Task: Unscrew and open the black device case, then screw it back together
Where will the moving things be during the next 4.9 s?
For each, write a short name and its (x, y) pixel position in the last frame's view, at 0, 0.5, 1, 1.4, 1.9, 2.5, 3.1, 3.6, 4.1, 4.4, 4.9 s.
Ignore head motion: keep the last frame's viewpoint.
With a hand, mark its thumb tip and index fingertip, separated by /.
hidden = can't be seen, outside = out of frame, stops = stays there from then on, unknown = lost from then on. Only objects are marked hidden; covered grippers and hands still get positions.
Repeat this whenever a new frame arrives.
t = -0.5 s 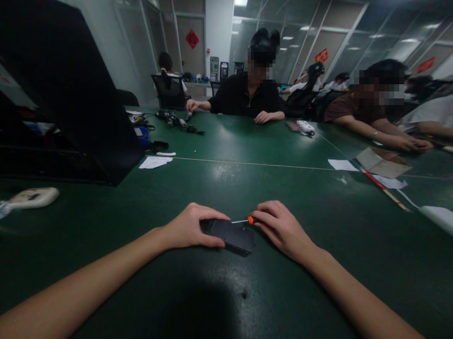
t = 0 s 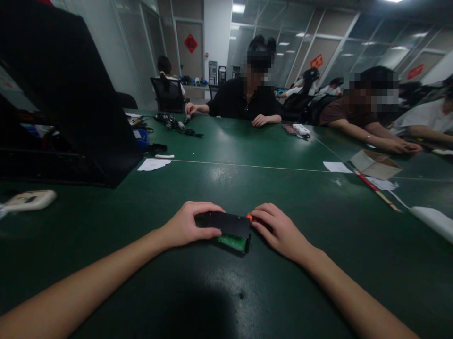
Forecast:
flat black case cover: (225, 223) (204, 183) (204, 186) (204, 186) (203, 192) (215, 204) (223, 207) (234, 215) (233, 220) (234, 227) (239, 230)
black case body with green circuit board: (228, 239) (228, 239) (228, 239) (228, 238) (248, 216) (257, 212) (249, 218) (248, 218) (247, 220) (239, 228) (241, 230)
left hand: (223, 233)/(226, 216) (197, 182)/(214, 186) (201, 185)/(210, 182) (195, 180)/(209, 181) (199, 184)/(211, 189) (212, 200)/(224, 195) (223, 208)/(232, 201) (237, 227)/(238, 207) (239, 232)/(240, 208) (243, 240)/(245, 209) (240, 238)/(242, 206)
right hand: (255, 223)/(247, 218) (255, 220)/(252, 216) (257, 227)/(253, 214) (228, 257)/(233, 226) (257, 225)/(251, 207) (268, 208)/(256, 202) (248, 227)/(259, 195) (240, 235)/(253, 199) (239, 237)/(249, 197) (238, 243)/(242, 205) (259, 215)/(247, 211)

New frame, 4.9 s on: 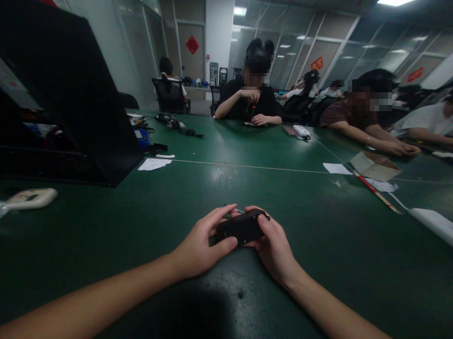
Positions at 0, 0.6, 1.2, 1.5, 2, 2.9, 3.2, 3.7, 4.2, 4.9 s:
orange and black screwdriver: (254, 218) (254, 218) (254, 218) (254, 218) (254, 218) (254, 218) (253, 218) (263, 207) (264, 218) (243, 215)
flat black case cover: (239, 229) (240, 224) (232, 221) (235, 213) (229, 219) (225, 220) (225, 220) (229, 228) stops
black case body with green circuit board: (240, 229) (240, 227) (232, 225) (231, 213) (227, 222) (224, 225) (225, 226) (228, 232) stops
left hand: (239, 237)/(241, 206) (220, 211)/(232, 213) (213, 203)/(225, 205) (241, 229)/(239, 211) (228, 218)/(222, 194) (231, 240)/(226, 200) (230, 235)/(225, 199) (231, 239)/(228, 199) (234, 243)/(234, 203) (237, 249)/(234, 204)
right hand: (258, 215)/(246, 211) (252, 216)/(244, 210) (244, 221)/(237, 225) (239, 225)/(234, 220) (233, 232)/(235, 229) (227, 248)/(230, 241) (241, 242)/(241, 235) (272, 203)/(278, 192) (282, 217)/(302, 193) (241, 219)/(252, 207)

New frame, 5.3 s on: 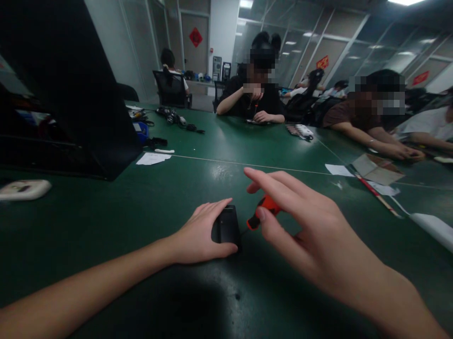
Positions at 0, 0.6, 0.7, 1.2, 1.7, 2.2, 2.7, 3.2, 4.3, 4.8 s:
orange and black screwdriver: (256, 220) (257, 218) (255, 219) (251, 215) (247, 211) (246, 214) (247, 203) (239, 207) (248, 221) (245, 222)
flat black case cover: (229, 227) (229, 230) (229, 230) (230, 227) (230, 227) (230, 227) (230, 233) (232, 238) stops
black case body with green circuit board: (228, 231) (229, 233) (228, 234) (229, 231) (229, 230) (229, 231) (230, 237) (231, 241) stops
left hand: (235, 249)/(232, 199) (235, 257)/(242, 222) (235, 258)/(242, 221) (236, 253)/(238, 207) (236, 252)/(238, 204) (234, 241)/(236, 199) (233, 238)/(235, 201) (236, 242)/(239, 205) (236, 242)/(242, 211) (236, 242)/(241, 211)
right hand: (261, 209)/(238, 177) (261, 211)/(245, 180) (256, 214)/(242, 187) (252, 212)/(241, 179) (253, 213)/(240, 174) (252, 216)/(236, 177) (250, 209)/(253, 164) (243, 210)/(241, 172) (254, 222)/(243, 214) (261, 224)/(233, 213)

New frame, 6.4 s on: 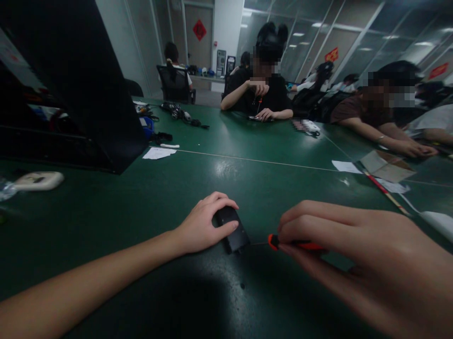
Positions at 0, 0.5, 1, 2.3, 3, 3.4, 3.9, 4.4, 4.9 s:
orange and black screwdriver: (278, 243) (279, 249) (285, 275) (260, 272) (254, 238) (250, 230) (251, 229) (259, 219) (258, 219)
flat black case cover: (233, 229) (234, 230) (230, 233) (230, 236) (226, 228) (227, 231) (228, 229) (210, 172) (210, 176)
left hand: (236, 223)/(238, 209) (235, 226)/(240, 218) (229, 227)/(230, 225) (234, 227)/(233, 227) (222, 243)/(226, 216) (222, 248)/(230, 218) (225, 243)/(230, 220) (199, 170)/(217, 179) (204, 174)/(219, 176)
right hand: (289, 242)/(282, 259) (290, 248)/(288, 266) (299, 271)/(289, 287) (255, 265)/(248, 251) (255, 238)/(247, 223) (250, 232)/(236, 222) (254, 232)/(242, 224) (259, 220)/(253, 214) (257, 220)/(255, 213)

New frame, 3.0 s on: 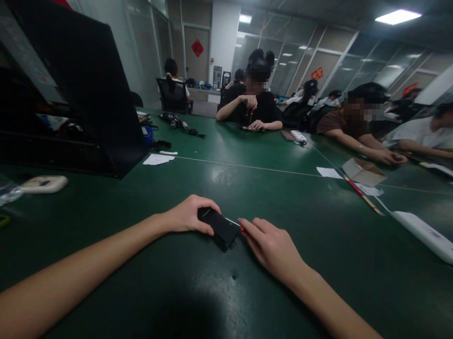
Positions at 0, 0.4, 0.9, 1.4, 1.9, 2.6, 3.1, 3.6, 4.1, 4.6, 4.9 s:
orange and black screwdriver: (243, 230) (239, 223) (241, 223) (248, 216) (248, 216) (247, 212) stops
flat black case cover: (219, 225) (221, 228) (221, 226) (206, 175) (206, 179) (206, 183) (213, 190) (216, 200) (221, 205) (227, 208) (231, 212)
black case body with green circuit board: (218, 232) (220, 236) (223, 236) (221, 230) (221, 230) (226, 229) (248, 224) (248, 217) (250, 214) (246, 216) (246, 215)
left hand: (216, 238)/(220, 215) (216, 243)/(223, 217) (219, 237)/(223, 218) (197, 173)/(212, 182) (201, 178)/(214, 179) (204, 182)/(215, 180) (207, 189)/(222, 189) (212, 201)/(228, 198) (217, 212)/(230, 202) (224, 223)/(235, 207) (228, 229)/(236, 207)
right hand: (246, 233)/(238, 221) (241, 228)/(228, 219) (245, 229)/(235, 222) (249, 218)/(245, 214) (248, 218)/(246, 212) (228, 241)/(232, 221) (260, 215)/(248, 205) (255, 216)/(241, 205) (248, 223)/(252, 201) (240, 227)/(251, 202) (238, 228)/(251, 203)

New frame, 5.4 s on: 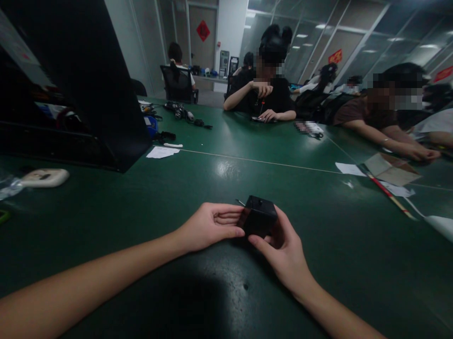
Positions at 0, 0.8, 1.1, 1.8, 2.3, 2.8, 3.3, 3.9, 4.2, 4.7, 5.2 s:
flat black case cover: (244, 218) (250, 231) (260, 232) (262, 229) (247, 222) (244, 226) (233, 232) (238, 226) (236, 226) (235, 230) (238, 223)
black case body with green circuit board: (259, 218) (254, 229) (261, 226) (261, 225) (247, 225) (244, 228) (233, 232) (237, 226) (234, 226) (234, 230) (236, 223)
left hand: (246, 237)/(250, 211) (256, 242)/(264, 209) (253, 246)/(263, 210) (247, 243)/(262, 211) (225, 207)/(238, 207) (245, 227)/(244, 211) (242, 219)/(231, 196) (245, 226)/(245, 206) (245, 225)/(244, 210) (234, 207)/(238, 198) (246, 223)/(247, 202)
right hand: (249, 234)/(263, 203) (263, 230)/(249, 210) (270, 218)/(253, 210) (269, 219)/(257, 209) (259, 226)/(248, 217) (255, 225)/(248, 218) (237, 251)/(244, 240) (245, 242)/(242, 235) (237, 245)/(238, 238) (235, 248)/(238, 242) (240, 239)/(239, 231)

